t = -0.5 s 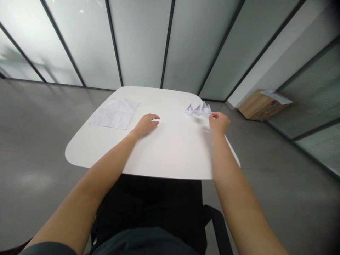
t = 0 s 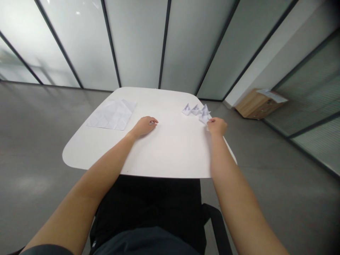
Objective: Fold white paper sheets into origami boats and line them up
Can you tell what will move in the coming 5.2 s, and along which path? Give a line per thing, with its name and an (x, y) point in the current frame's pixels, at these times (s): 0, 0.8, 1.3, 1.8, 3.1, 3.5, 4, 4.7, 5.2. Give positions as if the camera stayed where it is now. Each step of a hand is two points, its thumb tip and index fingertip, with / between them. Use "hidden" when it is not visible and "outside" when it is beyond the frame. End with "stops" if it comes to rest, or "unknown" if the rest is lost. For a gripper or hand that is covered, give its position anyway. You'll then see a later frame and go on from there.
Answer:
creased white paper sheet: (112, 115) (112, 115) (112, 113) (121, 112) (158, 127) (158, 127) (159, 128) (161, 126) (163, 125)
left hand: (155, 125)/(157, 124) (155, 126)/(157, 125) (132, 119)/(128, 112) (136, 116)/(134, 117) (145, 125)/(147, 122) (145, 125)/(146, 122) (147, 123)/(146, 115) (148, 124)/(149, 114) (149, 124)/(148, 117)
right hand: (210, 123)/(209, 121) (171, 125)/(170, 118) (167, 128)/(168, 121) (167, 128)/(168, 121) (170, 127)/(169, 122) (172, 128)/(170, 122) (172, 128)/(171, 121) (173, 128)/(174, 123) (177, 124)/(176, 124)

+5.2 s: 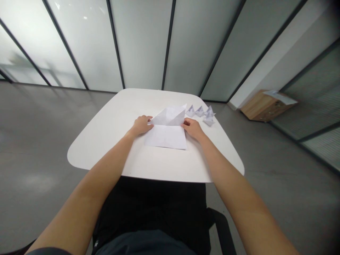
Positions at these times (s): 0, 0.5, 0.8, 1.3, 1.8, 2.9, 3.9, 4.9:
creased white paper sheet: (167, 127) (168, 126) (167, 126) (166, 134) (167, 134) (164, 130) stops
left hand: (152, 125)/(152, 118) (153, 126)/(151, 121) (149, 125)/(150, 121) (147, 126)/(150, 126) (148, 129)/(151, 128) (150, 138)/(156, 126) (161, 132)/(158, 132) (152, 137)/(150, 128)
right hand: (182, 125)/(181, 125) (181, 125)/(180, 123) (181, 126)/(180, 124) (182, 127)/(179, 125) (186, 126)/(179, 127) (172, 132)/(171, 126) (168, 133)/(168, 125) (173, 131)/(174, 128)

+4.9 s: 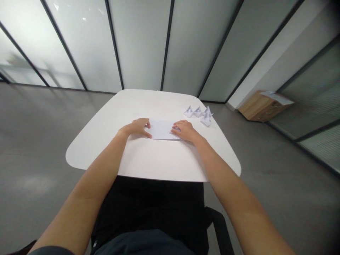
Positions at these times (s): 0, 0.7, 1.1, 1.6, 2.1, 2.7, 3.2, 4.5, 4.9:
left hand: (150, 137)/(148, 129) (154, 127)/(152, 120) (152, 126)/(153, 109) (153, 128)/(159, 122) (160, 130)/(160, 129) (160, 132)/(163, 129) (160, 133)/(162, 127) (159, 132)/(162, 120) (160, 131)/(163, 125)
right hand: (171, 131)/(172, 128) (167, 133)/(162, 128) (168, 133)/(162, 127) (168, 132)/(162, 128) (168, 131)/(163, 127) (167, 131)/(161, 127) (173, 128)/(173, 120) (175, 131)/(168, 126) (170, 132)/(165, 129)

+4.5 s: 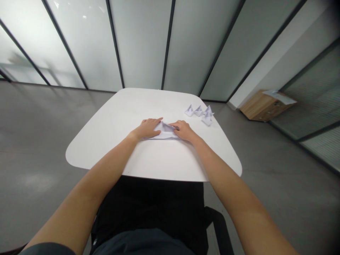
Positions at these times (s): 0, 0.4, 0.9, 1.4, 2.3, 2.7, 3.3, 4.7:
left hand: (160, 131)/(163, 119) (160, 131)/(164, 125) (164, 131)/(164, 125) (163, 131)/(163, 125) (159, 128)/(160, 128) (158, 135)/(160, 131) (151, 126)/(155, 122) (152, 125)/(159, 125)
right hand: (176, 130)/(168, 125) (171, 131)/(166, 128) (170, 130)/(164, 126) (174, 131)/(169, 130) (172, 137)/(170, 131) (173, 131)/(170, 130) (174, 127)/(172, 119) (178, 127)/(173, 124)

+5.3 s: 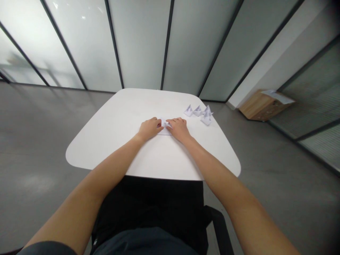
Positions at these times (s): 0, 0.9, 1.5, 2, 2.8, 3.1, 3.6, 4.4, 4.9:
left hand: (163, 127)/(160, 127) (158, 129)/(158, 113) (151, 122)/(156, 120) (148, 128)/(155, 128) (155, 130)/(160, 128) (155, 130)/(156, 129) (154, 127)/(155, 120) (156, 129)/(163, 128) (163, 129)/(162, 127)
right hand: (168, 126)/(166, 121) (171, 130)/(171, 118) (181, 126)/(175, 123) (180, 130)/(175, 129) (172, 131)/(167, 130) (174, 130)/(171, 127) (175, 128)/(173, 125) (182, 128)/(176, 125) (169, 129)/(164, 128)

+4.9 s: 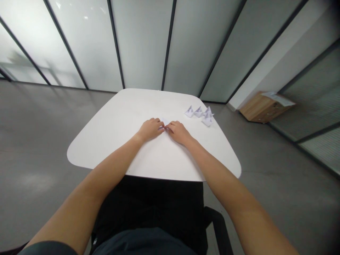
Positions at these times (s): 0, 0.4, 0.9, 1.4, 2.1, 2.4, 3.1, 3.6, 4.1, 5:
creased white paper sheet: (165, 125) (166, 125) (168, 125) (168, 119) (165, 122) (164, 127) (164, 130) (164, 131) stops
left hand: (164, 129)/(163, 127) (164, 128)/(164, 126) (164, 126)/(164, 125) (163, 121)/(166, 117) (155, 120)/(159, 116) (153, 123)/(156, 121) (153, 127)/(158, 128) (158, 131)/(159, 131) (160, 134)/(159, 131) (162, 128)/(160, 128)
right hand: (170, 130)/(165, 129) (170, 127)/(167, 128) (179, 124)/(176, 122) (172, 120)/(177, 118) (173, 124)/(171, 121) (173, 125)/(170, 123) (174, 128)/(168, 128) (169, 132)/(163, 129) (169, 134)/(165, 132) (163, 134)/(164, 129)

